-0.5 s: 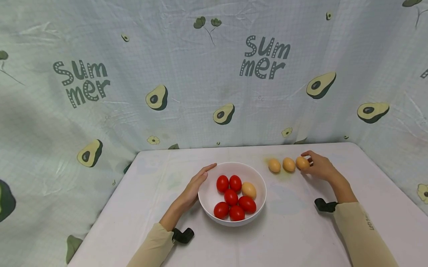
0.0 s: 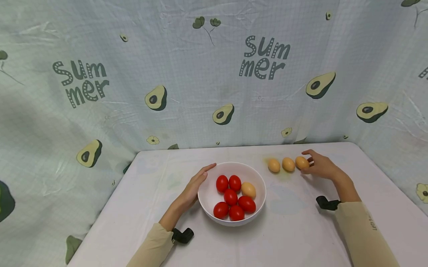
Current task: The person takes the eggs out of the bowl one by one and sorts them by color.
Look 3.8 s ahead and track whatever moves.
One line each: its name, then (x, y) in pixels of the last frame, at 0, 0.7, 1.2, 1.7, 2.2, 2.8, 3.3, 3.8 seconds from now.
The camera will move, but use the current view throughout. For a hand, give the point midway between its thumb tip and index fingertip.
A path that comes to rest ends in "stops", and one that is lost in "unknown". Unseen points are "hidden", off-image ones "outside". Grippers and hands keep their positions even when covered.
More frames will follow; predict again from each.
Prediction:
right hand: (299, 163) (298, 154) (281, 147) (261, 155) (240, 176) (237, 189) (243, 195) (243, 197)

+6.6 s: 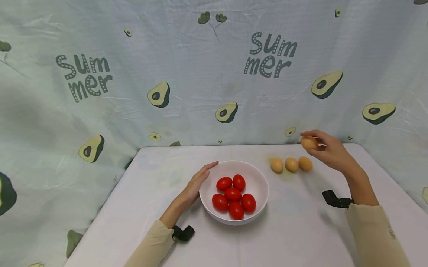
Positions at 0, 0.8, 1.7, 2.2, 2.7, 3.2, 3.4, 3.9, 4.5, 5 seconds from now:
tan egg: (309, 143) (322, 150) (322, 162) stops
right hand: (301, 143) (317, 148) (320, 160) (320, 160) (319, 157) (300, 145) (291, 144) (269, 151) (239, 173) (215, 192)

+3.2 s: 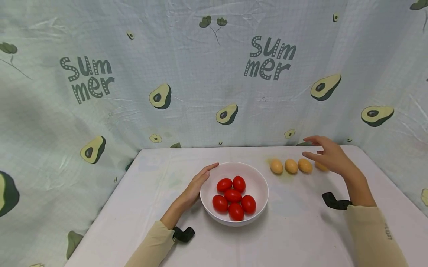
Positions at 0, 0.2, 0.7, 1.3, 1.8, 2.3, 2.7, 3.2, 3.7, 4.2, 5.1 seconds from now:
red egg: (220, 203) (220, 203) (220, 203) (220, 203) (220, 203) (220, 203) (219, 204) (221, 208) (221, 199) (228, 191) (263, 172)
right hand: (300, 147) (291, 145) (269, 152) (239, 174) (215, 193) (214, 202) (215, 210) (217, 212) (217, 203) (223, 197) (259, 176)

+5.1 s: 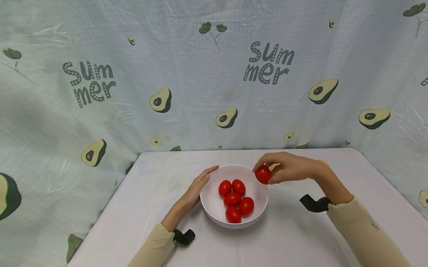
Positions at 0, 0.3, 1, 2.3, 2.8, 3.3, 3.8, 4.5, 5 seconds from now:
red egg: (263, 174) (276, 173) (284, 183) (287, 191) stops
right hand: (259, 178) (270, 177) (279, 184) (282, 194) (281, 194) (281, 190) (278, 180) (254, 180) (230, 183)

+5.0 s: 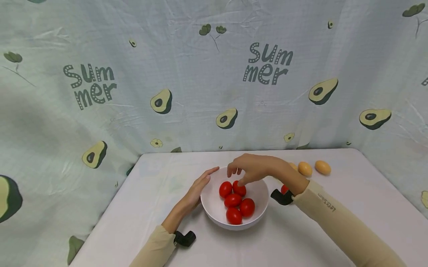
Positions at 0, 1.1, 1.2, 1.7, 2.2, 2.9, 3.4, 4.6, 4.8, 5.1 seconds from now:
red egg: (225, 189) (223, 192) (223, 192) (224, 192) (224, 189) (232, 177) (247, 172) (291, 169) (295, 171) (298, 173)
right hand: (231, 183) (219, 193) (218, 194) (220, 194) (219, 190) (228, 179) (240, 175) (284, 174) (288, 174) (290, 176)

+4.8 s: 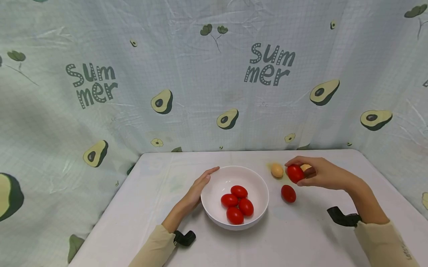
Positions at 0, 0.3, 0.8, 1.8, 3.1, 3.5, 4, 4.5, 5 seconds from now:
red egg: (295, 174) (298, 175) (308, 176) (305, 189) stops
right hand: (288, 176) (290, 178) (300, 177) (300, 190) (300, 190) (302, 187) (296, 177) (270, 171) (239, 175)

